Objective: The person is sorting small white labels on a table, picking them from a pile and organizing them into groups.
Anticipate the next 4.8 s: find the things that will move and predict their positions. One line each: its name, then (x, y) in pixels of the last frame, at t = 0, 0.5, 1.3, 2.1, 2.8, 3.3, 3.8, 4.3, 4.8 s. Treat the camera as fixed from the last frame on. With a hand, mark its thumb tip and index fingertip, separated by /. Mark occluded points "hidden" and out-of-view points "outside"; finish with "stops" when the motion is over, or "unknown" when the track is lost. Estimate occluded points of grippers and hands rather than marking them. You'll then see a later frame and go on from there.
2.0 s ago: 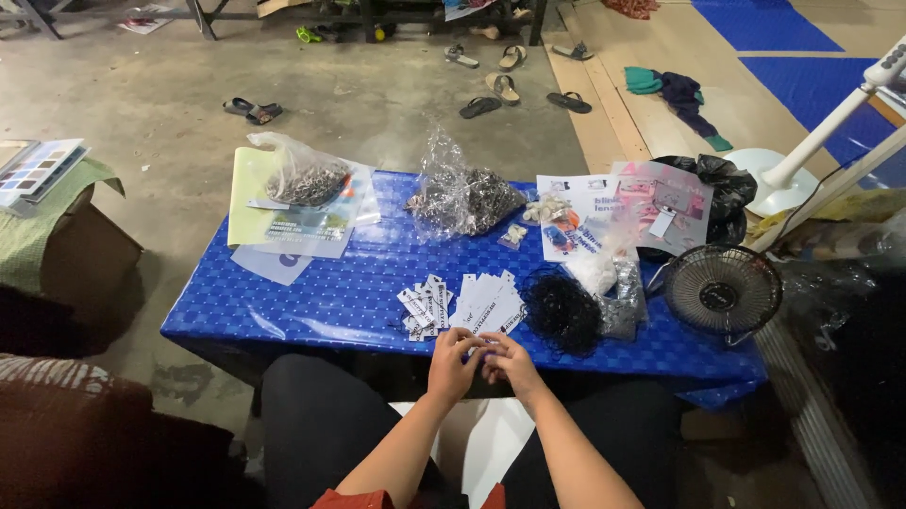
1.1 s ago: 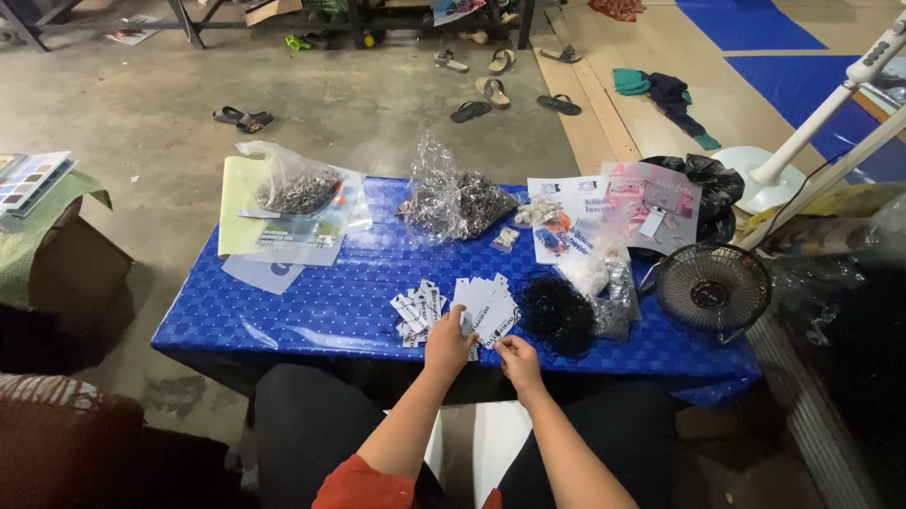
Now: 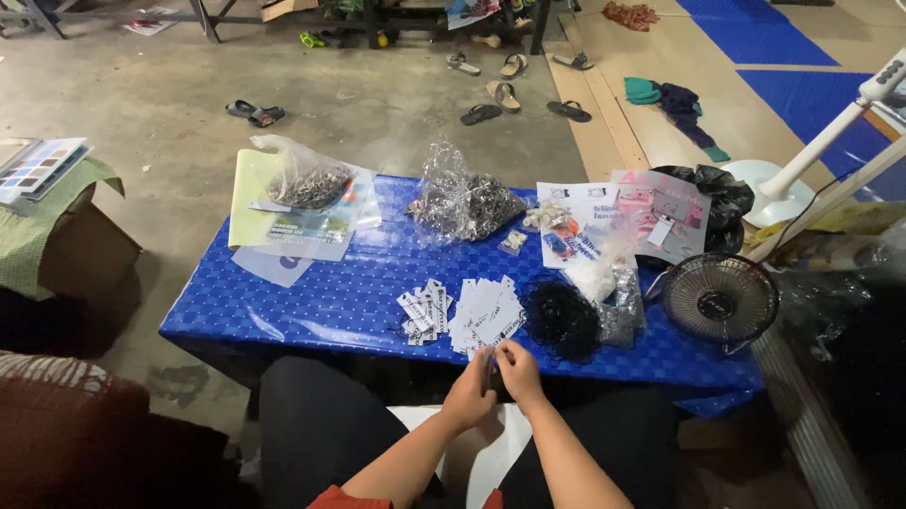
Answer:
white printed label: (490, 362) (483, 372) (483, 371) (483, 366) (475, 361) (460, 348) (472, 354) (476, 358) (479, 362)
left hand: (490, 393)/(494, 349) (485, 391)/(490, 346) (483, 387)/(490, 346) (485, 376)/(490, 346) (474, 355)/(479, 354) (456, 342)/(468, 344) (467, 339)/(475, 360) (464, 342)/(464, 369) (485, 356)/(477, 382)
right hand: (499, 350)/(496, 361) (493, 355)/(489, 365) (490, 352)/(491, 357) (491, 352)/(490, 359) (510, 343)/(509, 344) (548, 333)/(548, 336) (525, 341)/(521, 341) (498, 365)/(495, 351) (491, 370)/(488, 368)

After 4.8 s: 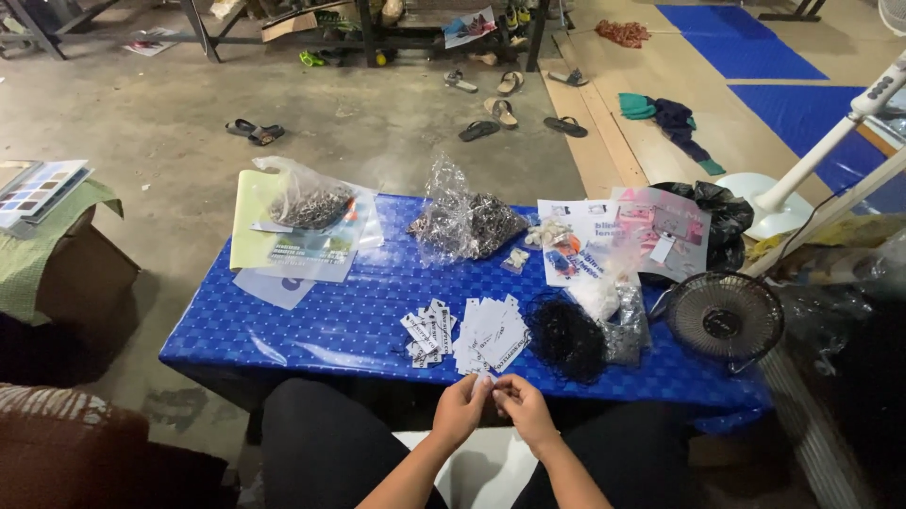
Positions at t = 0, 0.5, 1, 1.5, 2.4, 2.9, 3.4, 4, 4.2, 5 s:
white printed label: (481, 383) (469, 370) (491, 394) (499, 410) (486, 387) (480, 382) (473, 378) (484, 394) (484, 390) (483, 379)
left hand: (488, 377)/(481, 404) (474, 370)/(474, 367) (490, 402)/(487, 402) (500, 415)/(493, 389) (489, 392)/(490, 386) (479, 379)/(483, 369) (478, 378)/(472, 368) (482, 393)/(486, 390) (486, 389)/(485, 387) (478, 374)/(481, 364)
right hand: (494, 391)/(491, 389) (496, 389)/(489, 389) (500, 388)/(500, 396) (514, 376)/(510, 386) (494, 386)/(490, 390) (495, 385)/(490, 386) (492, 388)/(491, 394) (490, 390)/(491, 400) (491, 386)/(489, 391) (480, 394)/(482, 393)

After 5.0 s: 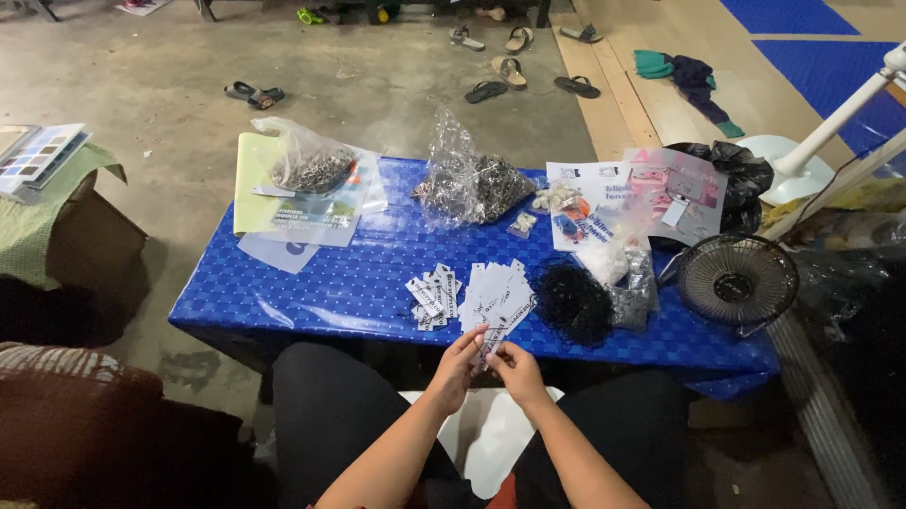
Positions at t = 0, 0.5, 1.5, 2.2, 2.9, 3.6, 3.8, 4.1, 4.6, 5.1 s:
white printed label: (488, 344) (514, 331) (447, 283) hidden hidden hidden hidden hidden hidden hidden
white printed label: hidden hidden hidden hidden (504, 302) (481, 284) (471, 302) (481, 304) stops
left hand: (483, 338)/(487, 328) (485, 367)/(495, 350) (446, 291)/(444, 282) (467, 321)/(479, 305) (490, 319)/(496, 320) (470, 304)/(471, 290) (471, 325)/(469, 302) (476, 319)/(475, 293) (486, 321)/(494, 303) (528, 314)/(524, 281)
right hand: (486, 358)/(488, 357) (511, 344)/(509, 345) (501, 356)/(497, 350) (501, 357)/(494, 352) (503, 357)/(498, 353) (501, 359)/(495, 355) (501, 353)/(495, 350) (522, 329)/(516, 325) (557, 312)/(556, 311) (539, 283)/(537, 281)

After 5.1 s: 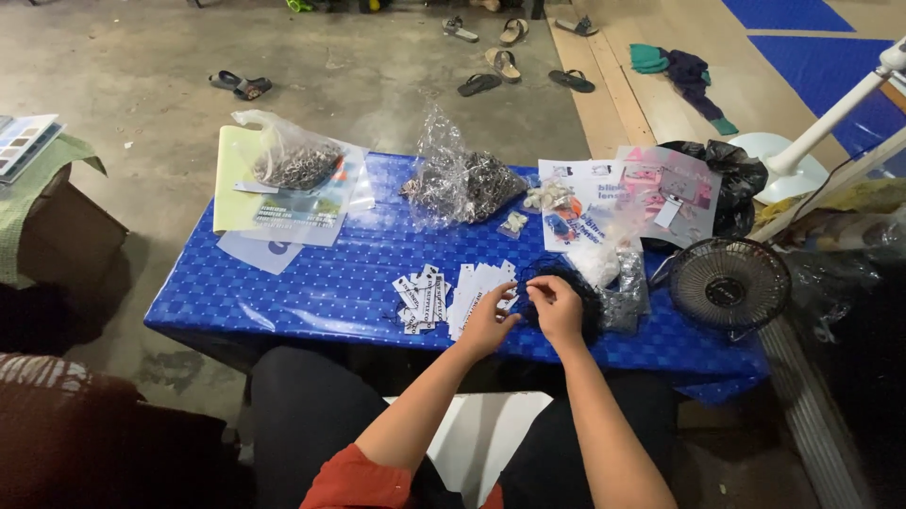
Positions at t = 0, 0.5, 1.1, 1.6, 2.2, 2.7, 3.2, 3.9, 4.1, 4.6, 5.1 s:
thin black string: (522, 287) (529, 296) (529, 302) (528, 308) (505, 315) (494, 320) (495, 319) (473, 335) (488, 332) (486, 340) (484, 340)
left hand: (519, 317)/(515, 284) (512, 304)/(513, 301) (499, 301)/(502, 297) (496, 308)/(500, 304) (488, 315)/(491, 313) (454, 322)/(458, 320) (442, 325)/(445, 323) (462, 335)/(464, 334) (473, 342)/(474, 337) (480, 358)/(486, 334) (467, 344)/(469, 329)
right hand: (530, 285)/(529, 283) (552, 281)/(552, 275) (566, 303)/(566, 302) (558, 312)/(564, 295) (516, 319)/(513, 316) (532, 316)/(528, 314) (548, 320)/(544, 316) (555, 321)/(565, 290) (517, 329)/(510, 311) (488, 343)/(482, 338) (491, 344)/(484, 341)

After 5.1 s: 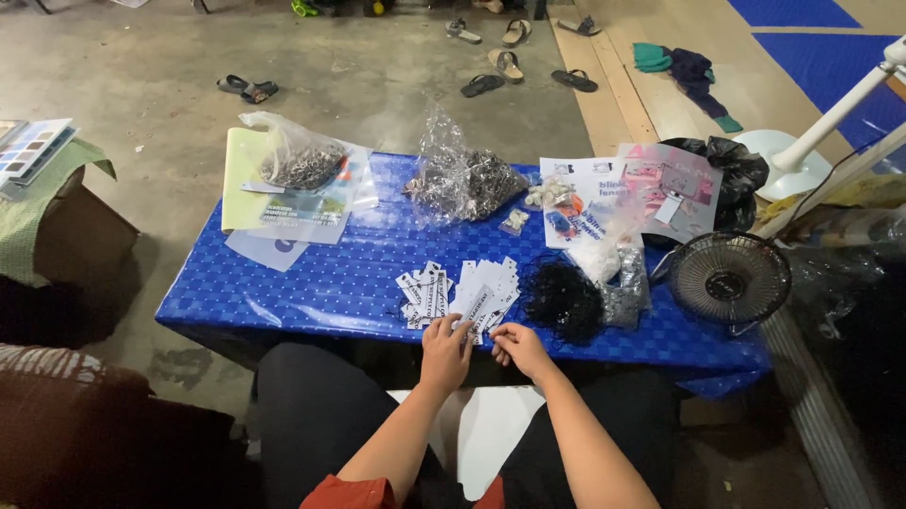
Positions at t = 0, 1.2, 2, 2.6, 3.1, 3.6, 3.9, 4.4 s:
white printed label: (474, 307) (475, 351) (476, 323) (477, 339) stops
thin black string: (488, 335) (507, 313) (492, 317) hidden hidden hidden hidden hidden
left hand: (472, 338)/(474, 323) (479, 357)/(474, 335) (480, 331)/(481, 313) (485, 350)/(484, 329) stops
right hand: (495, 338)/(489, 336) (517, 314)/(511, 312) (490, 324)/(493, 327) (487, 334)/(490, 336) (488, 336)/(492, 341) (486, 336)/(491, 342) (485, 330)/(494, 337) (482, 334)/(485, 340)

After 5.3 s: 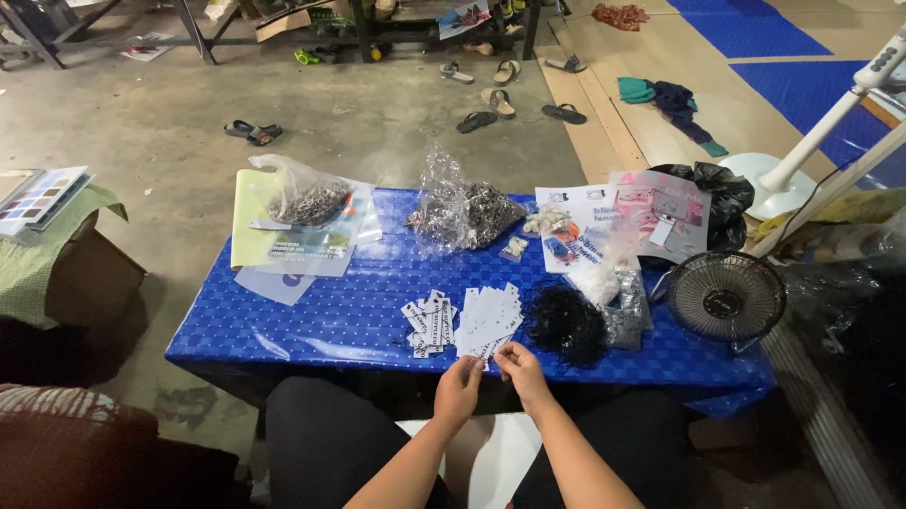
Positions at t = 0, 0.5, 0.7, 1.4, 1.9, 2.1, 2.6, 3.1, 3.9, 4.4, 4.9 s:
white printed label: (477, 366) (475, 365) (464, 362) (462, 362) (469, 371) (469, 381) (485, 372) (511, 358) (530, 343) (533, 343) (521, 345)
left hand: (480, 364)/(485, 368) (479, 361)/(485, 364) (467, 354)/(474, 361) (472, 359)/(475, 360) (476, 359)/(481, 364) (471, 355)/(473, 373) (467, 348)/(469, 335) (462, 347)/(464, 345) (473, 364)/(475, 358) (466, 364)/(470, 358) (482, 373)/(489, 369)
right hand: (495, 355)/(496, 359) (506, 348)/(505, 350) (529, 339)/(528, 341) (544, 337)/(543, 338) (500, 355)/(499, 334) (474, 368)/(479, 365) (481, 361)/(490, 353) (510, 344)/(515, 333) (526, 340)/(533, 327) (531, 339)/(541, 325) (520, 350)/(519, 334)

